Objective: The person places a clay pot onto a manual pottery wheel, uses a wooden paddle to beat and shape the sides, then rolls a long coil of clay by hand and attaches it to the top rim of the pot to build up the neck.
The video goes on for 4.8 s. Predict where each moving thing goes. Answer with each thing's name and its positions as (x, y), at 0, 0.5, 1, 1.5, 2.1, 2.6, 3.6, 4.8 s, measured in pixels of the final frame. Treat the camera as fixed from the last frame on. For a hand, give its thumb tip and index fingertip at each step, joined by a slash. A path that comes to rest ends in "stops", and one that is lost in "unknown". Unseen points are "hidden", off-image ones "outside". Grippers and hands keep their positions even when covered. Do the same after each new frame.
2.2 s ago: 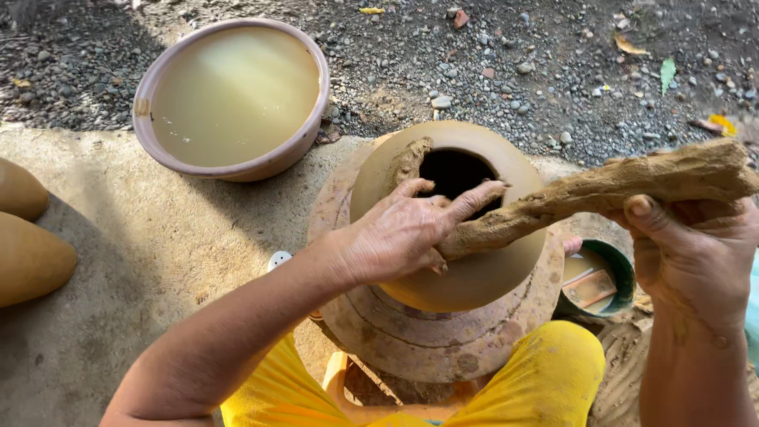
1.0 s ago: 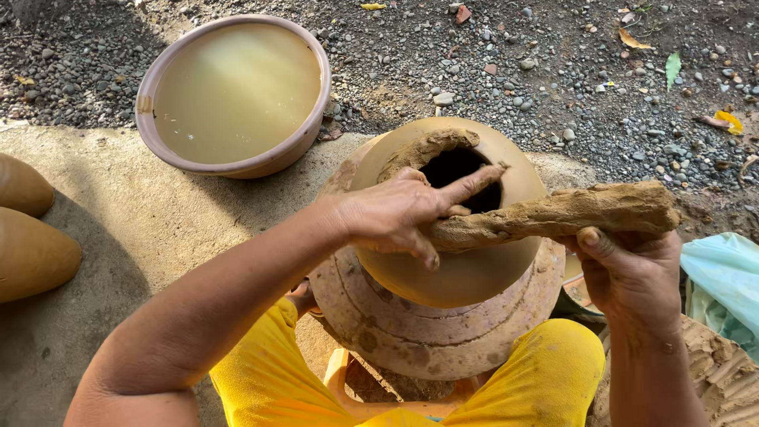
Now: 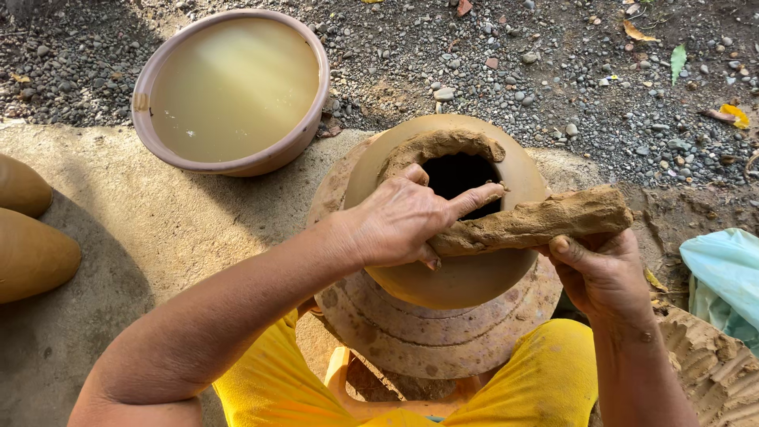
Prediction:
round clay pot: (446, 212) (446, 212) (444, 211) (444, 208) (447, 208) (443, 210) (438, 209) (459, 197)
thick clay coil: (516, 225) (505, 224) (492, 224) (485, 219) (474, 204) (451, 190) (443, 185) (429, 169)
left hand: (432, 265)/(504, 178) (436, 268)/(513, 182) (443, 272)/(507, 179) (460, 268)/(514, 168) (481, 263)/(503, 150) (472, 258)/(490, 144) (477, 253)/(475, 141) (418, 257)/(498, 170)
right hand: (560, 239)/(561, 202) (552, 224)/(583, 176) (531, 233)/(556, 182) (519, 230)/(542, 175) (501, 231)/(528, 172) (615, 220)/(607, 139) (559, 221)/(571, 164) (667, 342)/(648, 336)

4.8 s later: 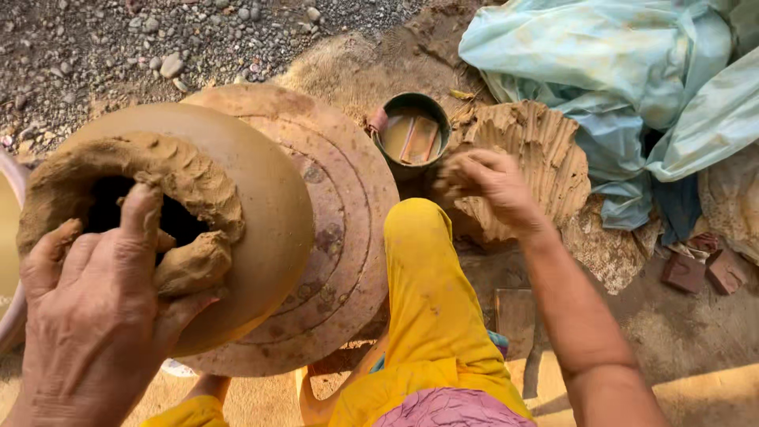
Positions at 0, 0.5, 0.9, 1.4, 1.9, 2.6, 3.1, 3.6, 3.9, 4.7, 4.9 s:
round clay pot: (166, 225) (189, 224) (220, 215) (217, 218) (216, 217) (188, 214) (171, 242) (216, 196) (210, 186) (164, 225) (167, 225)
round pottery wheel: (255, 231) (255, 231) (281, 235) (283, 237) (281, 236) (255, 239) (210, 283) (277, 223) (271, 216) (283, 212) (284, 213)
thick clay coil: (133, 211) (181, 199) (168, 209) (167, 210) (166, 208) (161, 195) (155, 228) (207, 175) (197, 165) (151, 203) (155, 206)
left hand: (202, 305)/(134, 187) (250, 270)/(154, 155) (245, 270)/(136, 152) (250, 266)/(117, 137) (261, 244)/(150, 137) (184, 248)/(124, 127) outside (186, 307)/(169, 333) (203, 316)/(195, 344) (367, 321)/(371, 317) (372, 322)/(375, 316)
right hand: (459, 158)/(450, 161) (407, 184)/(410, 145) (363, 288)/(357, 274) (358, 311)/(354, 297) (339, 337)/(330, 317) (309, 358)/(289, 337) (289, 192)/(275, 160) (217, 161)/(184, 150) (222, 163)/(189, 148) (222, 184)/(191, 163) (228, 184)/(194, 163)

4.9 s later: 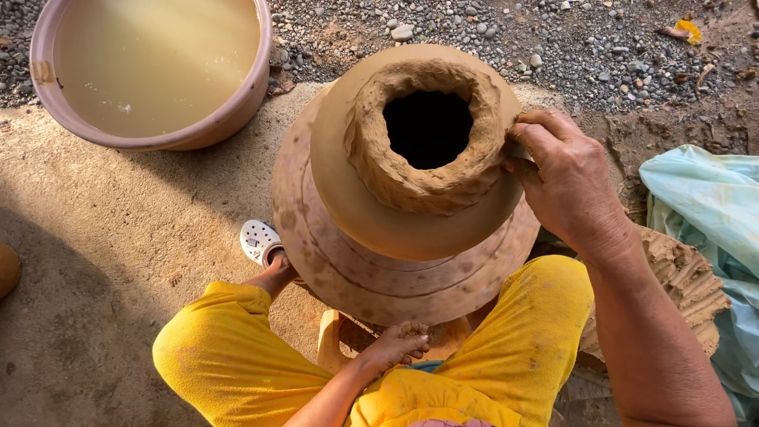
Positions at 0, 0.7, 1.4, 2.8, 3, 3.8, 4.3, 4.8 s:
left hand: (425, 336)/(424, 334) (429, 339)/(427, 330) (428, 345)/(422, 330) (396, 310)/(383, 282) (337, 267)/(328, 229) (388, 308)/(362, 263) (394, 322)/(374, 275) (394, 322)/(371, 274)
right hand: (510, 161)/(510, 131) (508, 165)/(510, 129) (509, 173)/(510, 135) (505, 177)/(516, 141) (504, 182)/(511, 147) (514, 147)/(507, 135) (516, 185)/(522, 168) (512, 173)/(508, 141)

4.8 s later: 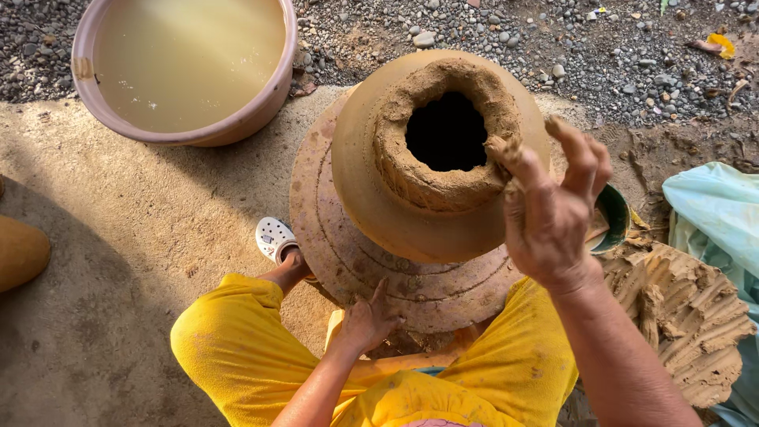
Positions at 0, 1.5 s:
right hand: (524, 179)/(520, 147) (541, 188)/(572, 140)

